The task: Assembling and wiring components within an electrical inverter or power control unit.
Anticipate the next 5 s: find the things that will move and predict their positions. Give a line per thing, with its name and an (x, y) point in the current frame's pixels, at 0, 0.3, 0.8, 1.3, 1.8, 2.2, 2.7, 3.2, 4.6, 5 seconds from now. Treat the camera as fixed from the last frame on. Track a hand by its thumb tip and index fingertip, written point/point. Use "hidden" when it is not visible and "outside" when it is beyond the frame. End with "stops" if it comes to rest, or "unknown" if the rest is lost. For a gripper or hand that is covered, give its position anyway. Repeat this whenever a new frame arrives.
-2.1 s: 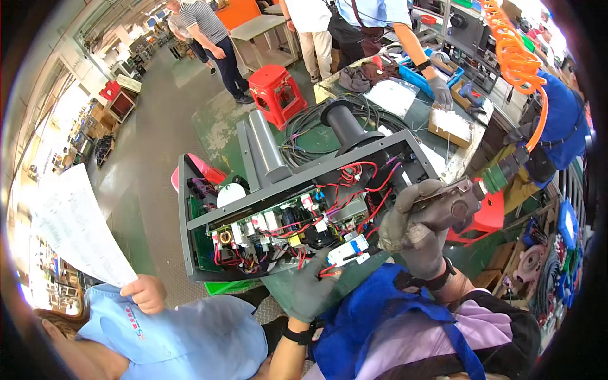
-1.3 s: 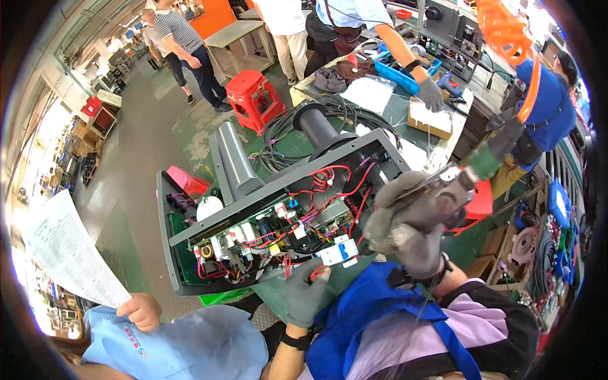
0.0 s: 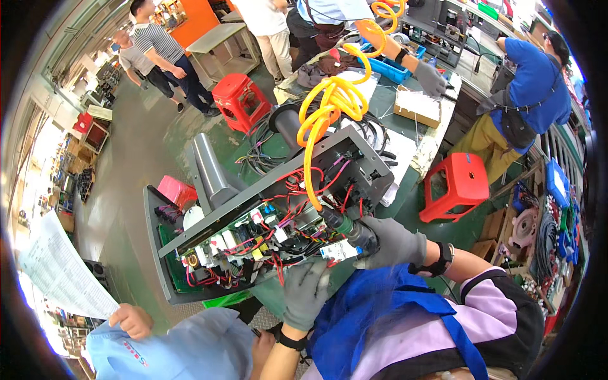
pneumatic screwdriver with orange coiled hose: (355, 234) (351, 235) (357, 236) (356, 237) (364, 226) (358, 231) (363, 229) (367, 220) (435, 214) (367, 235)
white and blue circuit breaker: (339, 251) (339, 253) (345, 253) (345, 253) (352, 246) (345, 252) (349, 252) (360, 239) (345, 252) (343, 252)
left hand: (330, 276)/(323, 264) (329, 277)/(326, 269) (326, 267)/(330, 263) (327, 265)/(325, 261) (336, 254)/(335, 248) (327, 260)/(325, 255) (352, 257)/(326, 233) (360, 255)/(343, 236) (351, 264)/(326, 248) (353, 262)/(330, 246)
right hand: (360, 266)/(354, 231) (361, 268)/(356, 232) (367, 265)/(356, 228) (365, 263)/(355, 227) (372, 259)/(361, 225) (368, 262)/(354, 226) (372, 261)/(358, 226) (374, 256)/(363, 218) (395, 248)/(385, 215) (371, 254)/(366, 232)

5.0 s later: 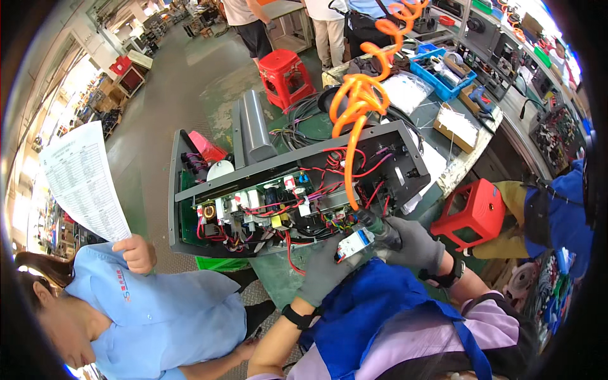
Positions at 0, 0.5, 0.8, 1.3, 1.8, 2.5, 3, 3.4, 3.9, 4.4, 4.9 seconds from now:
pneumatic screwdriver with orange coiled hose: (382, 233) (373, 239) (374, 233) (468, 214) (441, 232) (434, 228) (455, 221) (476, 127) (426, 139) (439, 152) (439, 152)
white and blue circuit breaker: (353, 244) (353, 247) (350, 247) (354, 245) (356, 245) (357, 245) (364, 245) (352, 271) (317, 274) (340, 277) (369, 242)
pair of red lead wires: (290, 256) (286, 256) (286, 254) (286, 254) (286, 255) (287, 256) (288, 255) (290, 256) (298, 239) (289, 260) (318, 271)
left hand: (361, 256)/(343, 235) (364, 259)/(341, 237) (362, 254)/(339, 237) (361, 256)/(342, 237) (364, 255)/(346, 238) (363, 258)/(343, 242) (367, 256)/(348, 239) (355, 284)/(347, 258) (346, 275)/(322, 258) (352, 293)/(327, 268) (318, 284)/(300, 258)
right hand: (381, 253)/(382, 230) (371, 258)/(374, 232) (372, 254)/(373, 228) (433, 230)/(446, 191) (404, 243)/(420, 210) (391, 242)/(409, 214) (408, 241)/(410, 227) (463, 135)/(464, 129) (426, 154)/(433, 146) (420, 275)/(425, 236) (365, 266)/(360, 213)

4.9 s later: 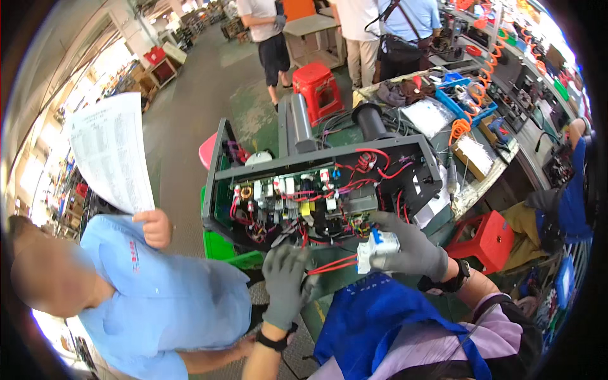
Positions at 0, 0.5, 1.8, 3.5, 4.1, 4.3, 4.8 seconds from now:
white and blue circuit breaker: (378, 250) (338, 238) (383, 190) (394, 192) stops
left hand: (327, 280)/(314, 253) (338, 259)/(313, 228) (375, 209)/(364, 191) (310, 282)/(300, 277) (309, 269)/(305, 267) (305, 277)/(305, 275) (365, 279)/(369, 273)
right hand: (375, 265)/(374, 216) (378, 256)/(371, 215) (395, 244)/(404, 203) (408, 259)/(407, 236) (438, 236)/(441, 220) (447, 194)/(455, 184) (442, 174)/(443, 176)

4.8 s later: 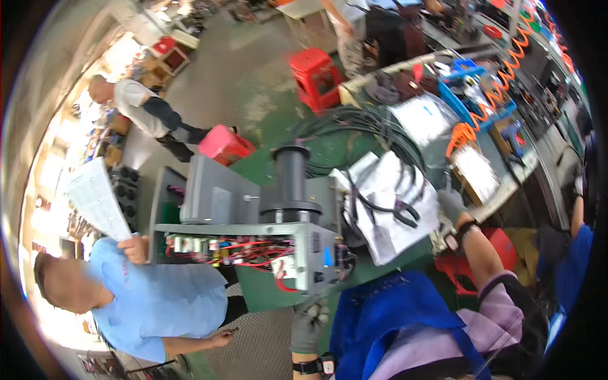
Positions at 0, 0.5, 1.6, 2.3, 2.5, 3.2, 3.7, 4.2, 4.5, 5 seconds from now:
pneumatic screwdriver with orange coiled hose: (447, 195) (493, 178) (492, 289) (502, 277) (502, 278) (489, 253) (469, 241) (469, 227) (467, 218) (476, 167)
left hand: (312, 306)/(319, 300) (356, 292)/(367, 277) (340, 297)/(350, 289) (337, 286)/(348, 280) (340, 289)/(345, 284) (341, 293)/(348, 293) (352, 265)/(357, 270) (357, 262)/(363, 271) (363, 248)/(369, 258) (430, 184)/(434, 196)
right hand: (439, 194)/(442, 195) (507, 174)/(488, 140) (465, 289)/(460, 251) (457, 287)/(457, 252) (457, 288)/(459, 252) (448, 264)/(448, 238) (442, 244)/(440, 232) (444, 230)/(442, 214) (440, 228)/(435, 210) (453, 175)/(453, 166)

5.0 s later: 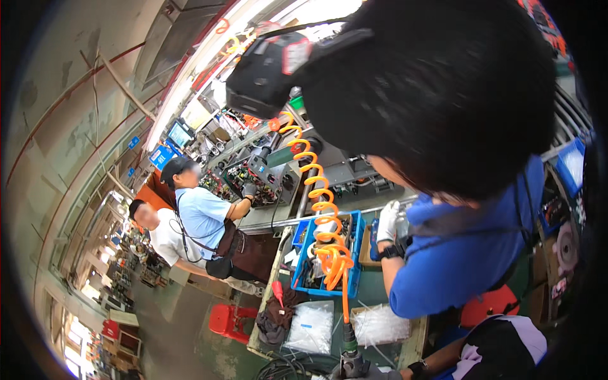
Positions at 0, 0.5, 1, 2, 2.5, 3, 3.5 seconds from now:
pneumatic screwdriver with orange coiled hose: (351, 363) (356, 319) (354, 315) (354, 327) (368, 339) (362, 354) outside
left hand: outside (335, 360)/(347, 362) (329, 359)/(341, 361) (330, 368)/(343, 369) outside outside outside
right hand: outside/(336, 377) (332, 351)/(328, 345) (326, 348)/(322, 342) (333, 350)/(327, 346) (356, 364)/(344, 359) (357, 358)/(346, 356) outside

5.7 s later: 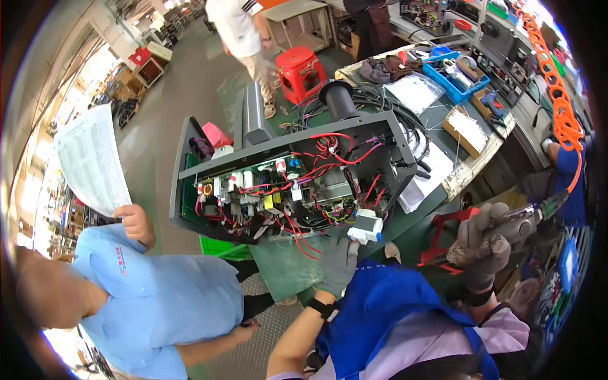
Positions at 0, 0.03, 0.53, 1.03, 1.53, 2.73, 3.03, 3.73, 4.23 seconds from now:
pneumatic screwdriver with orange coiled hose: (508, 231) (509, 234) (526, 208) (487, 205) (486, 225) (490, 214) (491, 222) (487, 219) (501, 214)
white and blue circuit breaker: (366, 227) (365, 226) (370, 246) (377, 240) (376, 250) (367, 254) (370, 254) (339, 235) (372, 236)
pair of red lead wires: (300, 241) (300, 241) (296, 234) (303, 238) (304, 241) (299, 239) (302, 242) (316, 239) (335, 258)
left hand: (357, 246)/(349, 246) (355, 243)/(348, 244) (343, 249)/(343, 262) (359, 246)/(358, 261) (359, 257)/(354, 269) (346, 256)/(341, 271) (353, 262)/(347, 273) (317, 227)/(315, 239) (324, 223)/(317, 219)
right hand: (495, 242)/(491, 205) (498, 247)/(496, 209) (513, 230)/(512, 178) (466, 225)/(462, 182) (466, 241)/(465, 203) (470, 226)/(464, 190) (473, 232)/(470, 195) (470, 233)/(466, 195) (488, 224)/(480, 194)

